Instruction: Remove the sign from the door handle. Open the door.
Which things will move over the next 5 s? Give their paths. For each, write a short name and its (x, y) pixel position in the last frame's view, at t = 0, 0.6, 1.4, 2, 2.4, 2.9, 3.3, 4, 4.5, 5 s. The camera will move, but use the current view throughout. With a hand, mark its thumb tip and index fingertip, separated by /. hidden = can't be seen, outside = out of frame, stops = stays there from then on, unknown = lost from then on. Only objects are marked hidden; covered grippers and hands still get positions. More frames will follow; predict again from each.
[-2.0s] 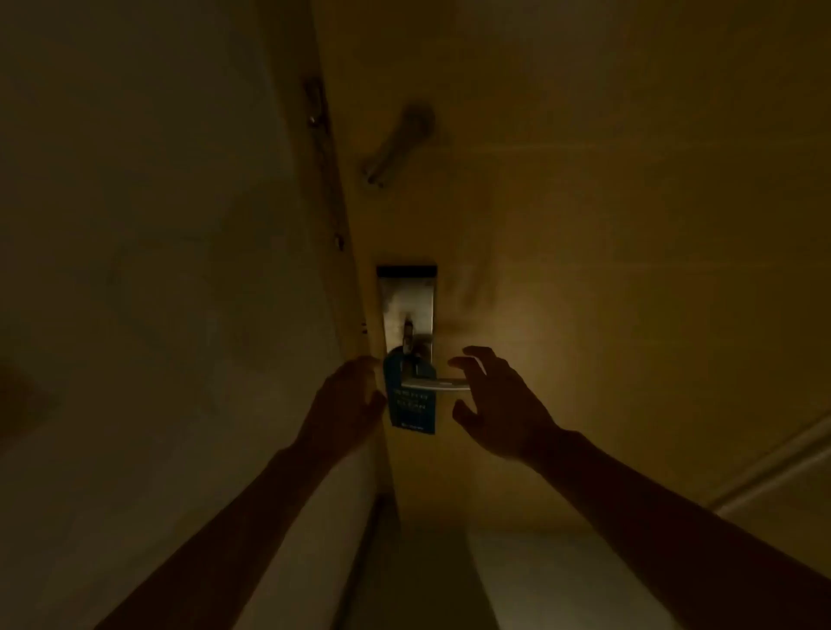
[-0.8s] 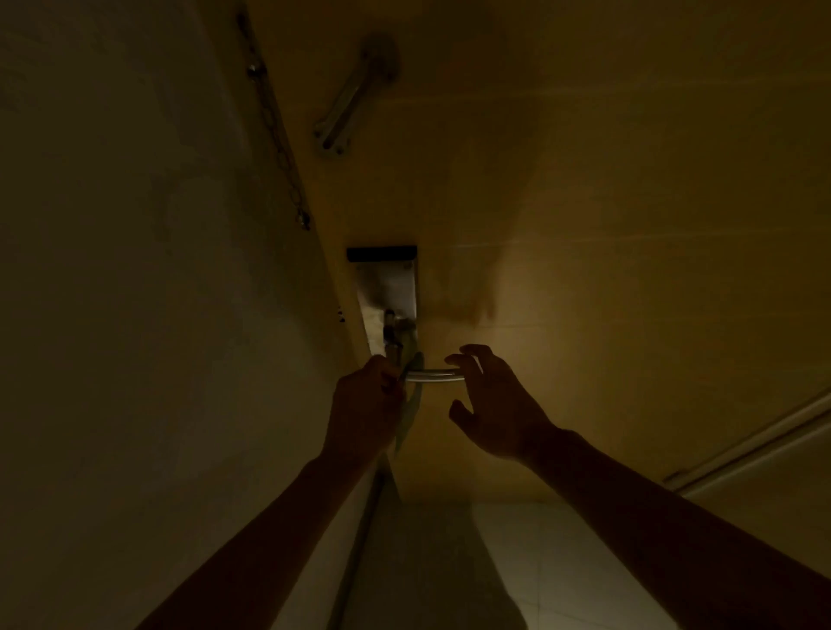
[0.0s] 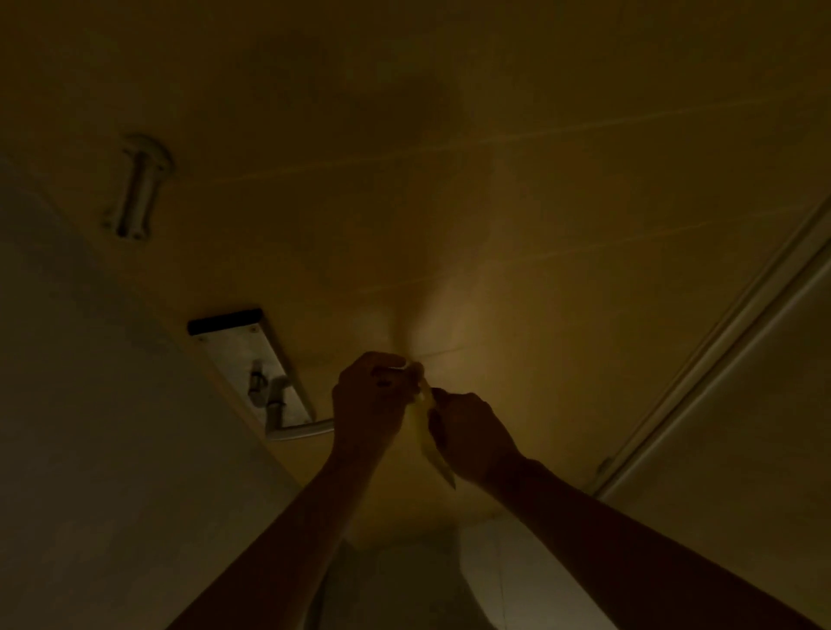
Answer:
blue and yellow door hanger sign: (427, 429) (368, 446) (145, 605) (159, 545) outside outside outside outside outside outside
wooden door with metal lever handles: (435, 266) (435, 266) (412, 279) (419, 288) (429, 302) (482, 420) (595, 537) outside hidden hidden
left hand: (417, 369)/(407, 369) (331, 421)/(335, 417) (156, 501)/(178, 494) (160, 511)/(161, 549) (129, 586)/(142, 599) outside outside outside outside outside
right hand: (427, 408)/(426, 394) (388, 397)/(383, 397) (297, 461)/(301, 410) (295, 489)/(295, 433) (315, 564)/(313, 507) outside outside unknown

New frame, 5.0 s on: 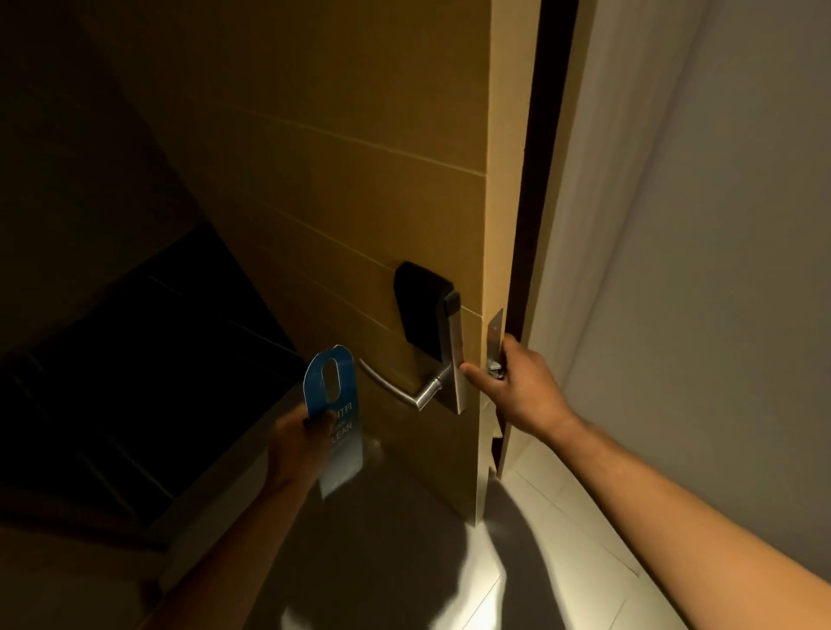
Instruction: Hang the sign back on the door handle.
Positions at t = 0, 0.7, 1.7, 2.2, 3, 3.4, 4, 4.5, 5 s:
blue and yellow door hanger sign: (336, 418) (366, 395) (401, 401) (439, 419) (451, 414) (442, 413) stops
wooden door with metal lever handles: (357, 221) (377, 219) (361, 219) (361, 219) (361, 219) (361, 219) (289, 137) (205, 163) outside
left hand: (330, 410)/(330, 414) (361, 383)/(360, 391) (401, 407)/(399, 419) (434, 419)/(443, 417) (459, 437)/(453, 405) (404, 417)/(400, 397) (415, 268)/(412, 215) (261, 342)/(238, 277) outside
right hand: (461, 367)/(476, 336) (475, 354)/(484, 324) (489, 405)/(499, 393) (451, 453)/(448, 422) (456, 429)/(450, 429) (502, 423)/(495, 419) (486, 274)/(498, 235) (378, 334)/(368, 326) (155, 503)/(122, 462)

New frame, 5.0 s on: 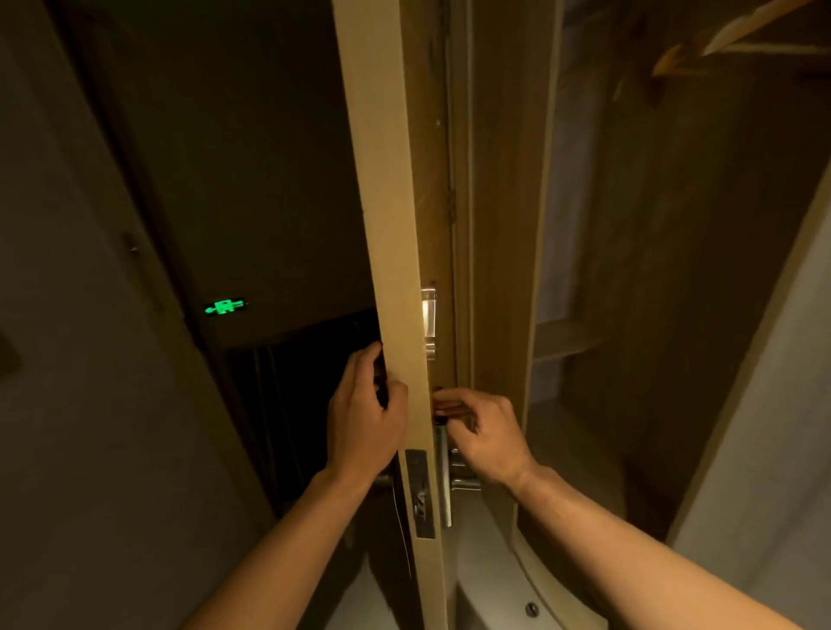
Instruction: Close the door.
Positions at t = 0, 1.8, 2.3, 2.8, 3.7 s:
wooden door with metal lever handles: (405, 279) (283, 298) (282, 291) stops
left hand: (399, 373)/(388, 340) (223, 354)/(203, 335) (221, 342)/(206, 327) (221, 334)/(208, 313) (224, 336)/(211, 314)
right hand: (445, 418)/(430, 394) (232, 373)/(236, 378) (234, 359)/(234, 367) stops

